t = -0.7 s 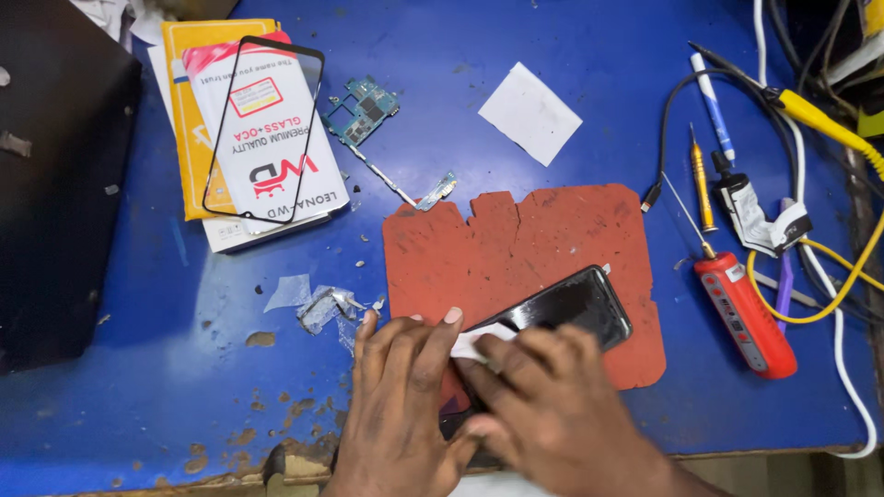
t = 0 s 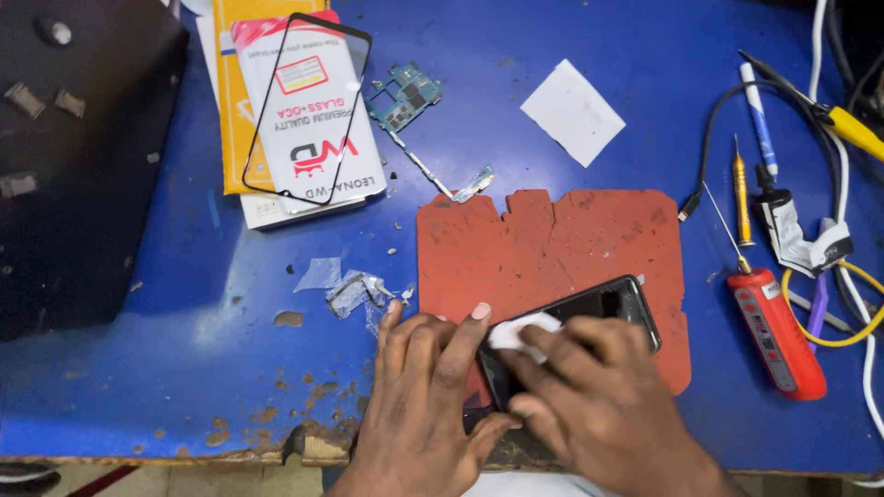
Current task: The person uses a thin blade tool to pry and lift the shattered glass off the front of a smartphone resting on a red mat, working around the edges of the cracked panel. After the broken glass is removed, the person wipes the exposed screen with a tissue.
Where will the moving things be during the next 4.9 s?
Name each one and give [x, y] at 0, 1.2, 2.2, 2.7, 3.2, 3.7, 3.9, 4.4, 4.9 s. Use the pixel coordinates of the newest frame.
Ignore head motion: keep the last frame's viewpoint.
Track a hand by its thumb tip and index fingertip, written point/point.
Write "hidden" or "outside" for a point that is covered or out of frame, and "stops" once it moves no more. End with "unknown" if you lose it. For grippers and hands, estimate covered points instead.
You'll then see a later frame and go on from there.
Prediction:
folded white tissue: [521, 331] [509, 343] [513, 349] [520, 351] [522, 373] [518, 377] [514, 372] [515, 374] [516, 380]
left hand: [509, 421]/[475, 309] [511, 419]/[481, 307] [507, 419]/[480, 309] [510, 420]/[480, 307] [503, 420]/[485, 309] [501, 418]/[486, 307] [500, 421]/[486, 310] [495, 425]/[488, 311] [482, 419]/[486, 311]
right hand: [509, 404]/[506, 352] [515, 416]/[505, 366] [515, 419]/[509, 372] [523, 417]/[516, 373] [524, 439]/[516, 389] [516, 440]/[510, 396] [514, 442]/[511, 396] [522, 443]/[517, 406] [521, 448]/[522, 412]

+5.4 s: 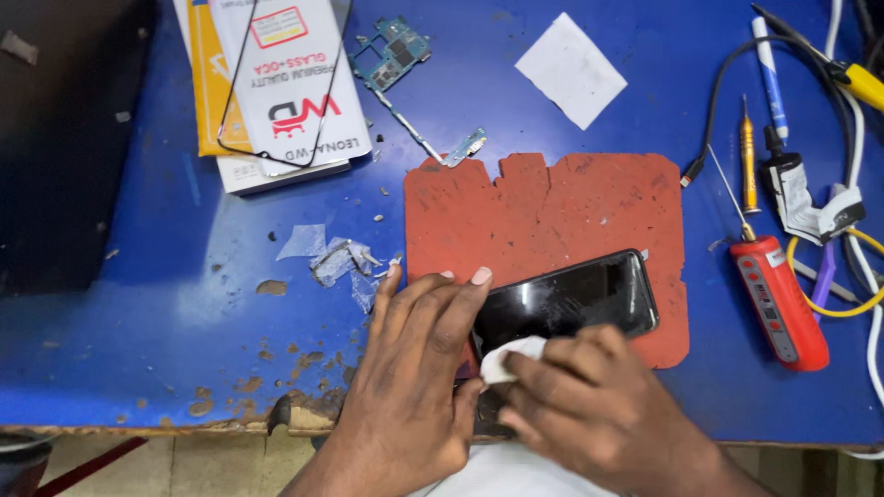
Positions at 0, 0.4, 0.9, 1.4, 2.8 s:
folded white tissue: [510, 359] [543, 357] [563, 348] [541, 360] [510, 347]
left hand: [475, 387]/[478, 274] [477, 387]/[478, 276] [489, 398]/[485, 283] stops
right hand: [515, 420]/[521, 394] [531, 398]/[544, 383] [548, 389]/[561, 378] [562, 406]/[547, 373] [525, 412]/[521, 364]

